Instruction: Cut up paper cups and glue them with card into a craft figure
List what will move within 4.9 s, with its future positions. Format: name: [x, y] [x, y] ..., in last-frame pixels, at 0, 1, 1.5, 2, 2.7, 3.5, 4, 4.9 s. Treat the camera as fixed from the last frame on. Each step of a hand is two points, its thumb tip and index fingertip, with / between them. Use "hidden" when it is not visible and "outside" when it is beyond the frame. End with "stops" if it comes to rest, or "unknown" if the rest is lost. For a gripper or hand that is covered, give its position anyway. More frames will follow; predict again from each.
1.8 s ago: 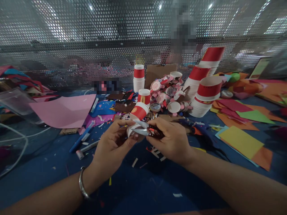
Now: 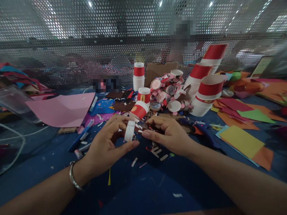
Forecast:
small metal snips: [144, 128] [141, 134] [140, 134] [140, 135] [140, 135] [140, 136] [140, 136] [142, 132]
left hand: [137, 141]/[130, 138] [128, 133]/[125, 139] [128, 134]/[124, 139] [127, 135]/[123, 140] [132, 135]/[125, 140] [131, 135]/[124, 142] [129, 135]/[125, 141] [131, 137]/[126, 145]
right hand: [141, 133]/[145, 133] [139, 137]/[152, 144] [139, 136]/[153, 145] [139, 137]/[153, 145] [138, 138]/[153, 147] [138, 139]/[156, 147] [138, 141]/[155, 148] [142, 133]/[157, 144]

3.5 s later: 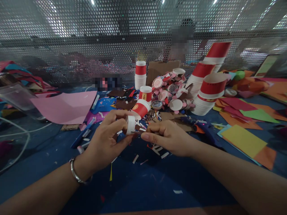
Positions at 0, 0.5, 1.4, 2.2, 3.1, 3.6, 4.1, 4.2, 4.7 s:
white paper cup base: [130, 125] [130, 125] [133, 128] [131, 127] [136, 151] [137, 157] [138, 151] [138, 151] [139, 156]
small metal snips: [142, 133] [142, 133] [144, 129] [144, 129] [146, 138] [148, 138] [149, 133] [148, 133] [149, 136]
left hand: [133, 132]/[126, 138] [130, 132]/[126, 138] [132, 134]/[127, 141] [130, 133]/[129, 131] [146, 143]/[142, 149] [151, 150]/[144, 160] [151, 148]/[143, 149] [152, 149]/[144, 148] [152, 153]/[144, 153]
right hand: [139, 136]/[157, 144] [139, 138]/[156, 145] [144, 130]/[159, 142] [144, 132]/[158, 140] [141, 151]/[151, 149] [147, 153]/[154, 153] [146, 149]/[156, 146] [145, 147]/[157, 145] [147, 153]/[157, 150]

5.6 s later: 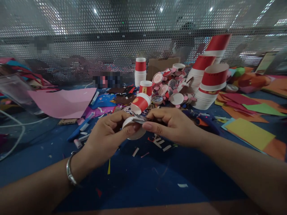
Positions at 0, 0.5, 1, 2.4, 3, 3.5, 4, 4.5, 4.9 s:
white paper cup base: [133, 128] [134, 130] [133, 131] [139, 122] [141, 122] [137, 125] [128, 115] [130, 119] [135, 123]
small metal snips: [143, 120] [143, 124] [143, 122] [149, 111] [150, 108] [149, 111] [147, 118] stops
left hand: [140, 125]/[137, 127] [142, 128]/[136, 133] [142, 128]/[137, 131] [145, 134]/[139, 112] [144, 132]/[139, 119] [145, 135]/[130, 131] [139, 125]/[134, 115] [142, 127]/[131, 119] [144, 134]/[137, 119]
right hand: [141, 128]/[150, 130] [141, 128]/[155, 133] [141, 127]/[155, 133] [142, 122]/[149, 124] [144, 118]/[149, 119] [142, 122]/[145, 123] [145, 115]/[148, 126] [144, 115]/[149, 125] [137, 133]/[143, 129]

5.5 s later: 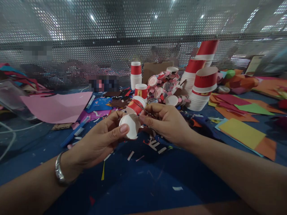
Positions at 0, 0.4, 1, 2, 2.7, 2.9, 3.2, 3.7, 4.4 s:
white paper cup base: [130, 127] [132, 127] [132, 129] [127, 123] [122, 114] stops
white paper cup base: hidden [136, 127] [136, 130] [129, 123] hidden hidden hidden hidden hidden
small metal snips: [144, 111] [145, 113] [141, 117] [145, 111] [133, 123] [133, 123] [134, 123] [134, 123] [136, 125]
left hand: [132, 125]/[136, 116] [135, 132]/[137, 120] [132, 128]/[138, 117] [124, 120]/[132, 110] [125, 122]/[123, 106] [126, 122]/[124, 106] [127, 124]/[125, 106] [128, 125]/[125, 107] [129, 126]/[125, 110]
right hand: [136, 120]/[141, 120] [135, 123]/[143, 123] [139, 128]/[145, 126] [136, 122]/[140, 120] [130, 131]/[138, 132] [131, 131]/[145, 135] [132, 130]/[147, 136] [132, 128]/[147, 136] [132, 133]/[149, 138]

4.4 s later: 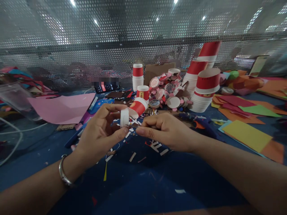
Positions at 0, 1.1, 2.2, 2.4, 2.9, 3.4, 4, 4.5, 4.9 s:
white paper cup base: [125, 118] [126, 121] [130, 139] [130, 144] [130, 153] [127, 146] [123, 125] [127, 129] [128, 132]
small metal snips: [138, 126] [138, 125] [142, 128] [138, 131] [144, 133] [145, 127] [136, 123] [139, 125] [139, 128]
left hand: [132, 127]/[128, 111] [129, 131]/[129, 115] [142, 138]/[140, 144] [142, 139]/[140, 148] [147, 161]/[143, 162] [145, 146]/[139, 147] [133, 121]/[136, 121] [136, 132]/[136, 135] [137, 136]/[136, 142]
right hand: [134, 134]/[151, 139] [135, 130]/[156, 137] [136, 140]/[143, 137] [134, 146]/[144, 143] [138, 150]/[148, 149] [136, 145]/[145, 140] [136, 128]/[144, 132] [135, 135]/[144, 134] [135, 138]/[149, 138]

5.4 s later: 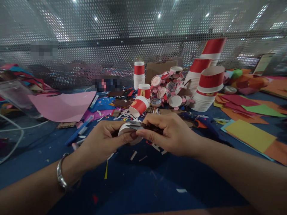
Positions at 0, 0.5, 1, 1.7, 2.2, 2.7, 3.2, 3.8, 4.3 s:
white paper cup base: [130, 133] [130, 134] [130, 132] [122, 123] [125, 120] [133, 133] [130, 135] [122, 132] [120, 133]
white paper cup base: hidden hidden [133, 132] [125, 122] [127, 118] [139, 133] [139, 135] stops
small metal snips: [140, 127] [139, 127] [145, 113] [144, 138] hidden hidden hidden hidden hidden
left hand: [140, 134]/[132, 145] [138, 134]/[131, 144] [137, 130]/[138, 134] [129, 117]/[124, 119] [122, 110]/[130, 111] [138, 126]/[139, 131] [137, 133]/[136, 129] [130, 118]/[129, 112] [125, 117]/[126, 116]
right hand: [136, 133]/[151, 136] [136, 131]/[151, 137] [140, 116]/[150, 124] [141, 141]/[149, 141] [142, 140]/[150, 141] [141, 128]/[148, 136] [146, 131]/[148, 135] [147, 133]/[152, 137] [148, 144]/[152, 146]

